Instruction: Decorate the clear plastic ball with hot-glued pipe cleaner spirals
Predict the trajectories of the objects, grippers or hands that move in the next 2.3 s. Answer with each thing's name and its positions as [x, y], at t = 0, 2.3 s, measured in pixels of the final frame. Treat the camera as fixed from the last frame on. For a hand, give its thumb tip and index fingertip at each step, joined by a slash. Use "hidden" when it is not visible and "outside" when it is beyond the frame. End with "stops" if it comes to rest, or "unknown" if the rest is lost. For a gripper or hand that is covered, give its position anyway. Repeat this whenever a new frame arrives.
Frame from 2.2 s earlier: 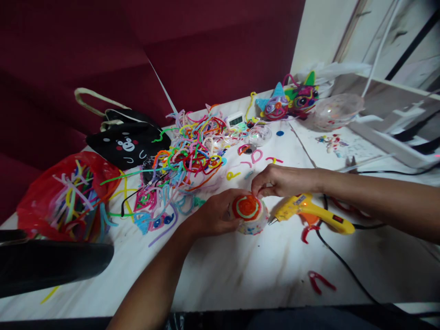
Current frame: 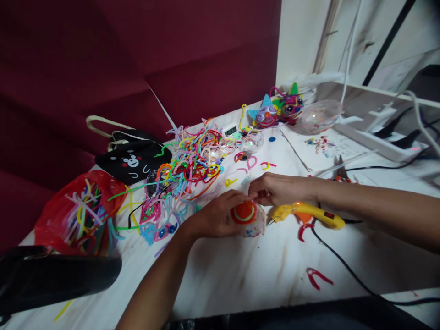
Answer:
yellow hot glue gun: [305, 212] [299, 205]
left hand: [247, 233]/[256, 205] [246, 246]/[242, 197]
right hand: [261, 201]/[255, 205] [313, 217]/[307, 205]

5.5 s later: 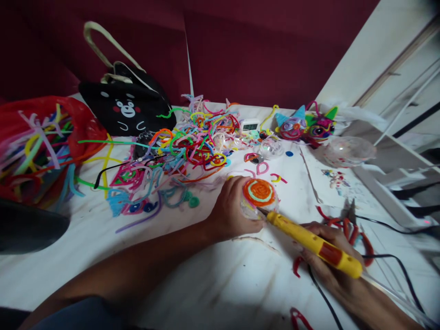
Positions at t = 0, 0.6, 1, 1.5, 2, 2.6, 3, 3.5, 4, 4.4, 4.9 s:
yellow hot glue gun: [311, 242] [312, 244] [314, 245] [314, 246] [317, 246] [315, 247] [312, 251] [318, 249] [323, 249] [317, 252] [327, 249]
right hand: [305, 248]/[305, 235] [305, 246]/[306, 239] [308, 247]/[307, 239] [310, 247]/[307, 237] [311, 249]/[311, 238] [311, 251]/[309, 239] [307, 252]/[307, 237] [312, 251]/[312, 238] [312, 253]/[314, 237] [315, 252]/[311, 239] [317, 251]/[318, 236]

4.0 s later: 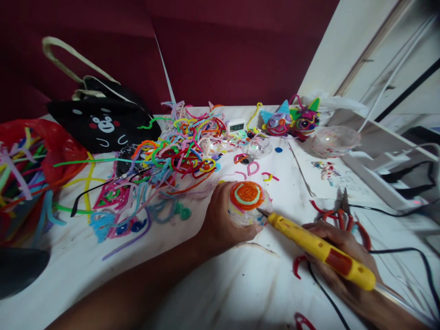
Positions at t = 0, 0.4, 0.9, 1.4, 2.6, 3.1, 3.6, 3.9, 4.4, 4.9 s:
clear plastic ball with orange spiral: [247, 204] [249, 204] [247, 204] [247, 205] [249, 205] [250, 206] [252, 207] [251, 207] [251, 207] [254, 211]
yellow hot glue gun: [319, 248] [313, 254] [324, 248] [324, 248] [329, 246] [322, 257] [321, 258] [321, 259] [332, 256] [341, 255]
left hand: [257, 225]/[241, 186] [258, 226]/[242, 187] [257, 227]/[242, 187] [257, 226]/[241, 187] [259, 229]/[243, 188] [259, 229]/[242, 188] [261, 230]/[244, 190] [259, 231]/[242, 189] [262, 233]/[242, 188] [265, 241]/[246, 190]
right hand: [309, 254]/[309, 237] [311, 254]/[306, 242] [313, 251]/[313, 236] [310, 249]/[310, 235] [317, 248]/[317, 234] [310, 251]/[310, 245] unknown

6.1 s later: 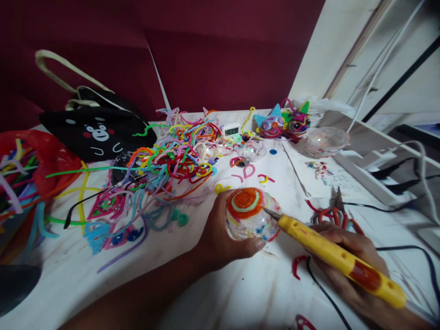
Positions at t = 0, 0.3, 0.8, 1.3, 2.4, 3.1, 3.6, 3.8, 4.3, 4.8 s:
clear plastic ball with orange spiral: [250, 214] [251, 215] [253, 216] [250, 215] [233, 193] [236, 199] [235, 200] [236, 201] [236, 202] [237, 205]
yellow hot glue gun: [338, 258] [333, 267] [318, 273] [332, 266] [299, 215] stops
short pale pipe cleaner: [268, 254] [268, 254] [268, 254] [268, 254] [236, 261] [244, 218] [236, 210] [236, 209] [239, 206] [241, 208]
left hand: [263, 243]/[242, 195] [262, 242]/[241, 195] [261, 244]/[243, 196] [262, 241]/[241, 195] [245, 210]/[223, 179] [243, 217]/[230, 183] [242, 218]/[231, 182] [241, 218]/[232, 184] [241, 222]/[233, 187] [234, 214]/[235, 186]
right hand: [315, 256]/[312, 243] [310, 256]/[309, 254] [306, 269]/[303, 259] [314, 261]/[313, 254] [254, 255]/[252, 255] [270, 219]/[263, 213] [261, 213]/[249, 212] [260, 215]/[250, 212] [258, 214]/[253, 214] [257, 217]/[254, 219]

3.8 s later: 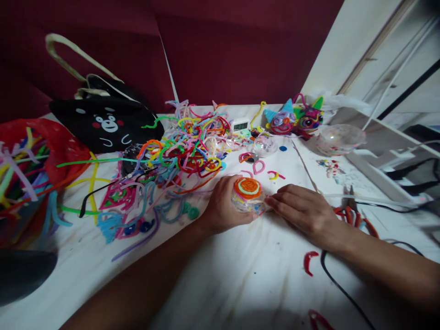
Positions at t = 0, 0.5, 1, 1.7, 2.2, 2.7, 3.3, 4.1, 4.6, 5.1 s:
short pale pipe cleaner: [260, 203] [261, 201] [261, 203] [268, 198] [268, 193] [267, 190] stops
left hand: [253, 213]/[245, 179] [252, 217]/[245, 181] [246, 209]/[247, 181] [244, 208]/[247, 183] [243, 208]/[247, 184] [243, 207]/[248, 184] [243, 207]/[247, 184] [244, 208]/[249, 186] [242, 211]/[249, 185] [241, 209]/[249, 186]
right hand: [276, 211]/[265, 207] [273, 210]/[266, 210] [272, 212]/[267, 214] [271, 199]/[269, 205] [272, 195]/[264, 196] [265, 191]/[261, 195] [261, 189]/[261, 196] [261, 191]/[260, 194] stops

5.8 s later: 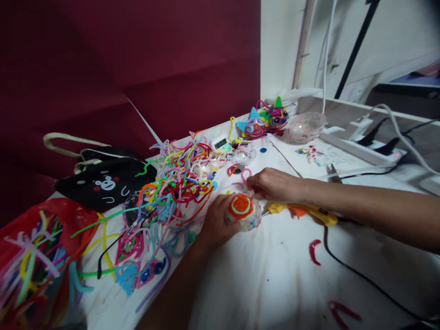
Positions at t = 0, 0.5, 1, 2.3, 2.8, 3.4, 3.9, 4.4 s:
short pale pipe cleaner: [253, 195] [255, 198] [258, 196] [259, 194] [258, 196] [256, 193] [254, 194] [264, 196]
right hand: [253, 197]/[250, 193] [252, 200]/[247, 204] [257, 201]/[248, 202] [259, 205]/[249, 202] [257, 206]/[249, 201] [252, 203]/[249, 202] [253, 199]/[249, 197] [286, 197]/[281, 197]

